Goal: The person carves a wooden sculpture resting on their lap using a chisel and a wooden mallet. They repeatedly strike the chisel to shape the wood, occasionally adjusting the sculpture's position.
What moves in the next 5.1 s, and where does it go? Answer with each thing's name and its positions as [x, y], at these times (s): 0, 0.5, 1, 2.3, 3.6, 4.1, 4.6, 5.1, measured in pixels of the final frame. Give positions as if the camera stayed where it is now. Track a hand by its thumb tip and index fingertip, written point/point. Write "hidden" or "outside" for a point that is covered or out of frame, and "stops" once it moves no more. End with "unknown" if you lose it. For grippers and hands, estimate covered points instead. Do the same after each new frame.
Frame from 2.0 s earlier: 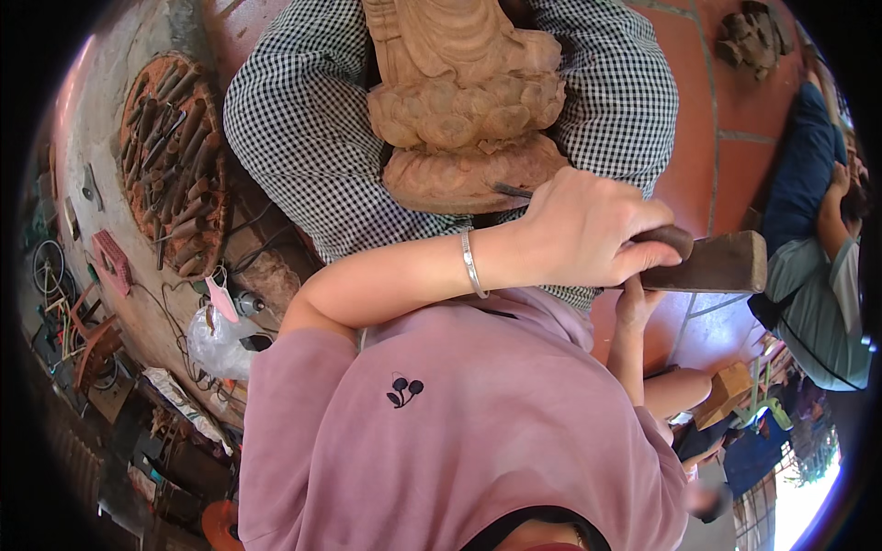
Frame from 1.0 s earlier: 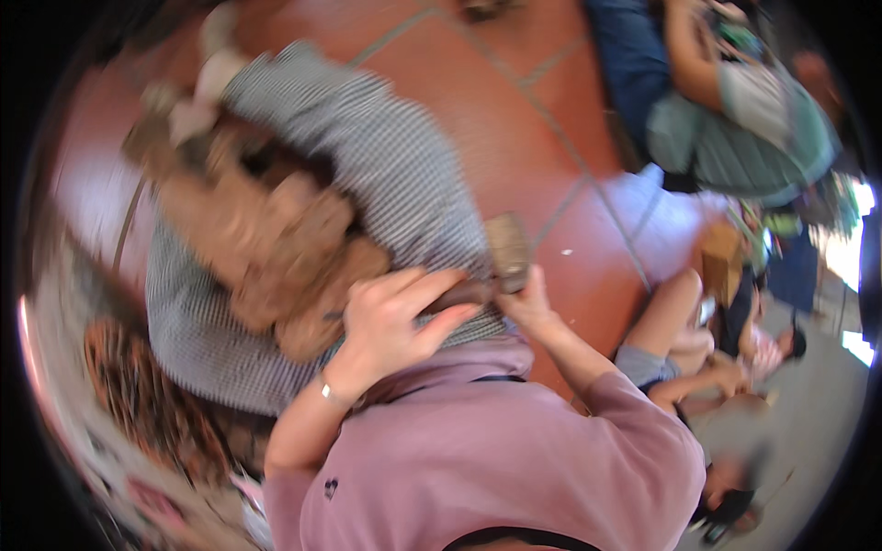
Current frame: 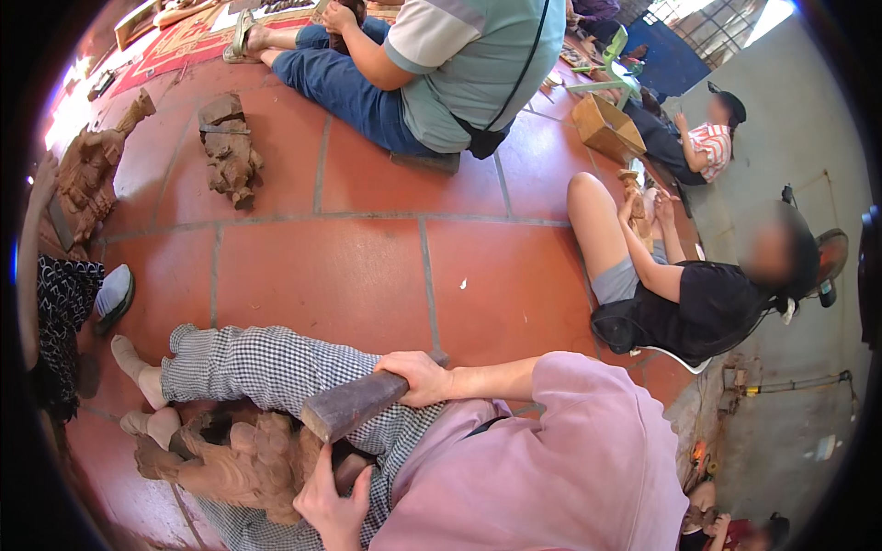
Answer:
wood-handled chisel: [331, 475] [327, 489] [375, 440] [357, 439] [362, 440] [351, 431] [357, 437] [358, 442]
dark wooden block mallet: [361, 399] [359, 395] [394, 318] [427, 309] [429, 321] [435, 296] [433, 306] [447, 305]
left hand: [367, 467]/[329, 452] [349, 497]/[318, 494] [424, 420]/[391, 413] [398, 418]/[366, 405] [411, 423]/[380, 415] [384, 406]/[355, 398] [397, 416]/[366, 403] [403, 424]/[373, 411]
right hand: [384, 393]/[377, 376] [392, 386]/[375, 370] [407, 359]/[403, 349] [414, 369]/[412, 332] [407, 363]/[406, 349] [411, 363]/[399, 328] [413, 370]/[411, 337] [420, 368]/[412, 340]

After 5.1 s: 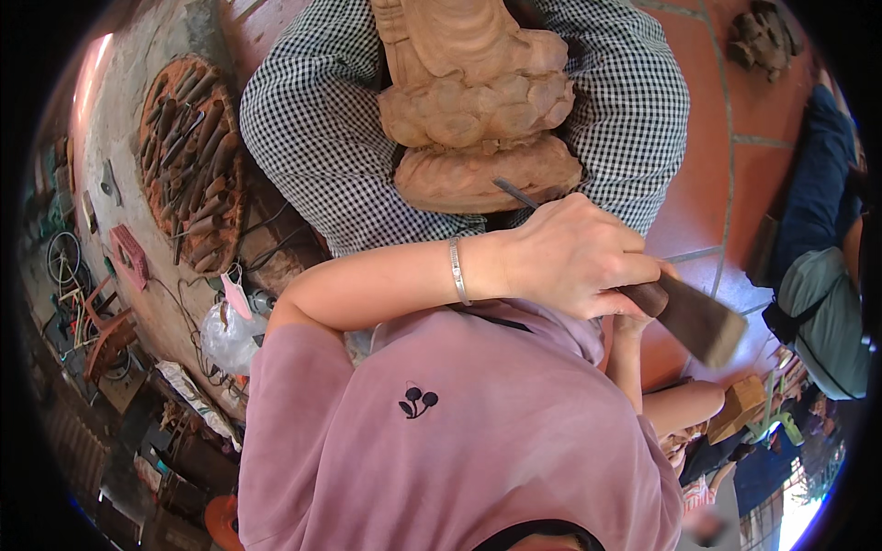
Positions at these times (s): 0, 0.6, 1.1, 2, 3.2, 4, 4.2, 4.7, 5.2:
wood-handled chisel: [579, 241] [572, 245] [568, 249] [592, 230] [589, 230] [577, 240] [570, 244] [565, 249] [559, 256]
dark wooden block mallet: [696, 318] [671, 318] [664, 322] [719, 298] [723, 295] [692, 312] [672, 319] [674, 317] [662, 337]
left hand: [629, 317]/[643, 276] [621, 325]/[637, 284] [608, 334]/[623, 292] [654, 294]/[647, 251] [653, 297]/[655, 248] [630, 314]/[640, 272] [619, 324]/[624, 282] [611, 333]/[615, 291] [595, 349]/[608, 303]
right hand: [629, 282]/[647, 264] [622, 271]/[643, 268] [629, 267]/[641, 270] [643, 273]/[660, 255] [647, 284]/[669, 253] [634, 283]/[659, 264] [633, 268]/[654, 265] [630, 269]/[650, 263] [637, 271]/[660, 270]

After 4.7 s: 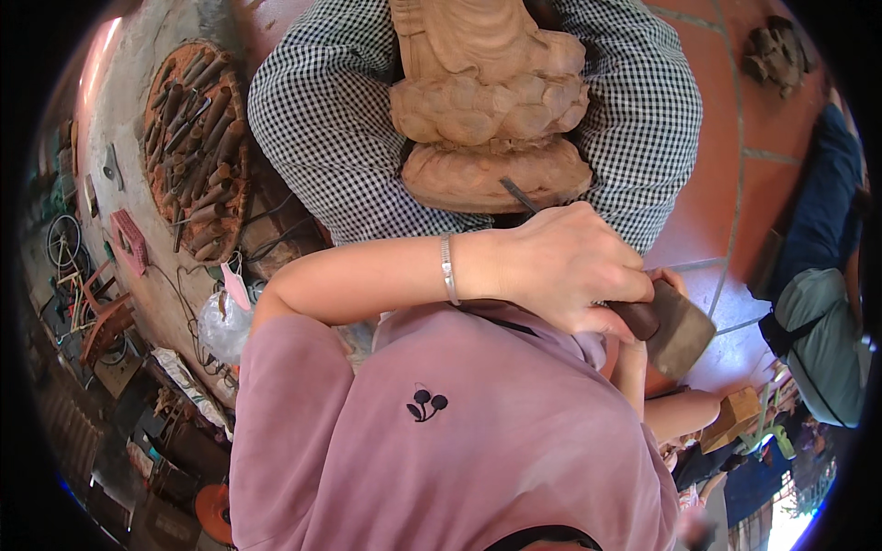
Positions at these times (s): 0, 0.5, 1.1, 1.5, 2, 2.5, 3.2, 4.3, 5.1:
wood-handled chisel: [576, 255] [569, 261] [584, 292] [583, 260] [589, 260] [575, 263] [572, 263] [573, 267] [559, 268]
dark wooden block mallet: [677, 328] [664, 346] [687, 358] [711, 372] [701, 365] [669, 358] [687, 388] [709, 361] [672, 378]
left hand: [617, 341]/[623, 299] [601, 356]/[616, 311] [592, 397]/[615, 354] [619, 355]/[640, 308] [625, 348]/[643, 305] [602, 356]/[622, 315] [593, 361]/[617, 318] [602, 380]/[623, 331] [569, 373]/[592, 322]
right hand: [635, 277]/[655, 272] [643, 280]/[665, 280] [645, 284]/[673, 288] [661, 286]/[672, 288] [658, 280]/[677, 280] [659, 281]/[678, 282] [668, 291]/[696, 303] [663, 278]/[682, 284] [671, 288]/[699, 302]

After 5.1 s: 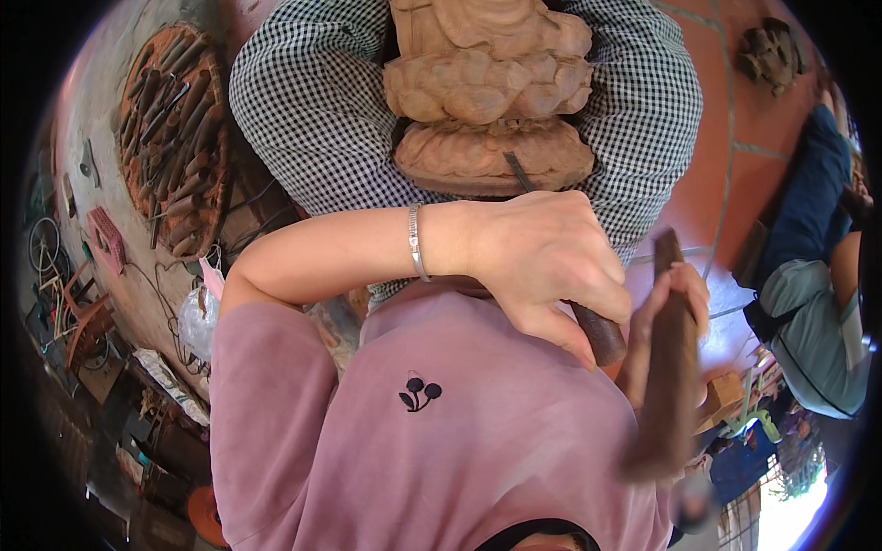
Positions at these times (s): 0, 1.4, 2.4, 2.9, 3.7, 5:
wood-handled chisel: [562, 256] [566, 255] [559, 266] [584, 234] [583, 224] [585, 209]
dark wooden block mallet: [668, 365] [665, 354] [679, 377] [702, 358] [721, 354] [761, 350]
left hand: [574, 363]/[597, 311] [629, 337]/[580, 290] [595, 363]/[565, 315] [657, 304]/[603, 278] [666, 291]/[606, 264] [679, 257]/[611, 252]
right hand: [665, 276]/[695, 290] [677, 274]/[696, 282] [672, 274]/[693, 289] [673, 265]/[696, 266] [699, 248]/[721, 259] [717, 254]/[726, 262]

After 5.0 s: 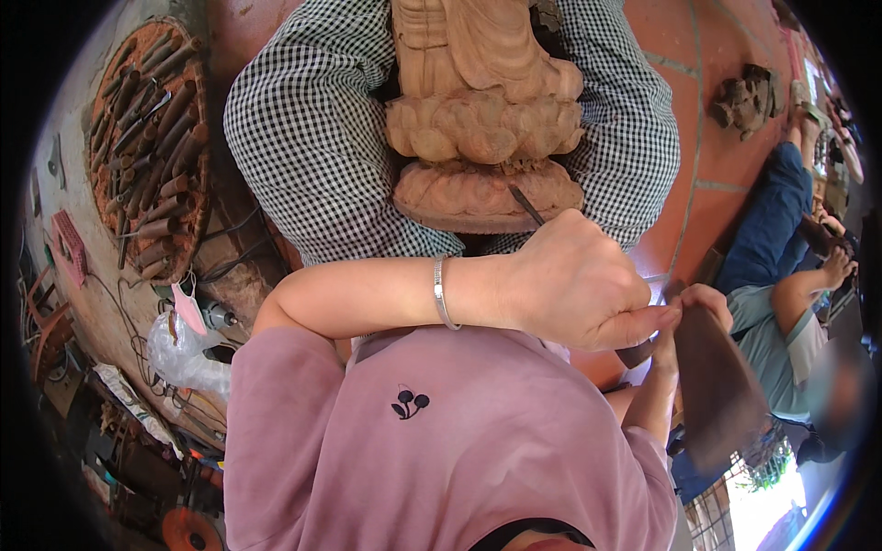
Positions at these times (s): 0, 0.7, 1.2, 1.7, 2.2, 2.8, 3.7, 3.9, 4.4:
carved wooden statue: [482, 107] [482, 107] [482, 107] [482, 107] [482, 107] [482, 107] [482, 107] [482, 107] [405, 44]
wood-handled chisel: [576, 273] [571, 268] [568, 267] [562, 267] [556, 265] [571, 281] [562, 300] [618, 158] outside
dark wooden block mallet: [714, 375] [666, 361] [674, 372] [684, 386] [694, 382] [694, 374] [627, 221] [594, 245] [606, 186]
left hand: [651, 316]/[595, 309] [645, 317]/[587, 303] [647, 315]/[581, 303] [631, 316]/[575, 304] [622, 310]/[570, 305] [627, 334]/[591, 315] [596, 306]/[563, 298] [651, 214]/[620, 119] outside
right hand: [678, 296]/[685, 304] [679, 288]/[689, 294] [681, 285]/[683, 290] [664, 290]/[682, 291] [665, 286]/[680, 289] [675, 289]/[686, 296] [625, 265]/[644, 250] [591, 260]/[610, 253] [623, 210]/[639, 207]

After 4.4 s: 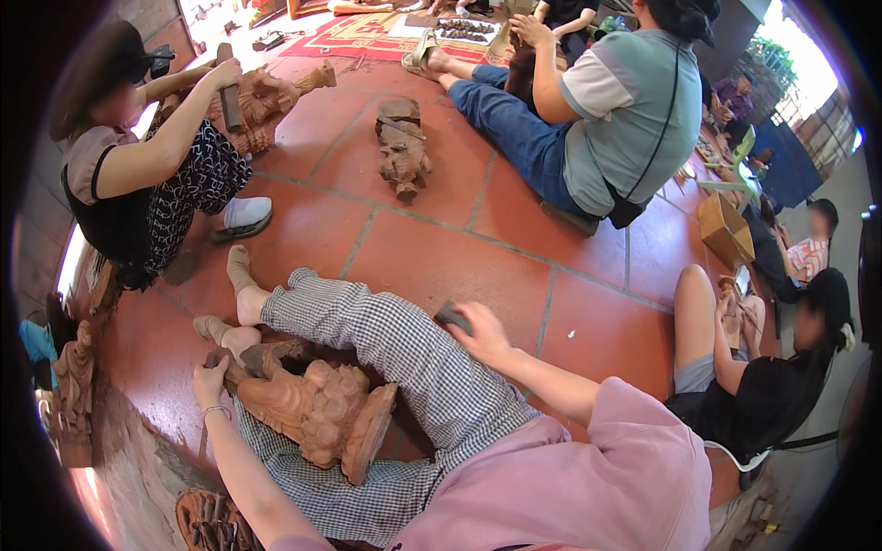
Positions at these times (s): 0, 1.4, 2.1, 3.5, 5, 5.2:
carved wooden statue: [306, 406] [332, 412] [338, 388] [341, 415] stops
wood-handled chisel: [214, 361] hidden [226, 326] [406, 476] [356, 514] [353, 512]
dark wooden block mallet: [455, 320] [473, 323] hidden [504, 270] [330, 329] [323, 484]
left hand: [229, 355]/[207, 363] [241, 331]/[215, 332] [237, 321]/[210, 321] [449, 471]/[426, 494] [353, 517]/[341, 519] [370, 518]/[351, 510]
right hand: [456, 327]/[458, 311] [285, 340]/[266, 334] [339, 295]/[332, 291] [511, 311]/[501, 285] [383, 363]/[338, 351] [321, 402]/[275, 412]

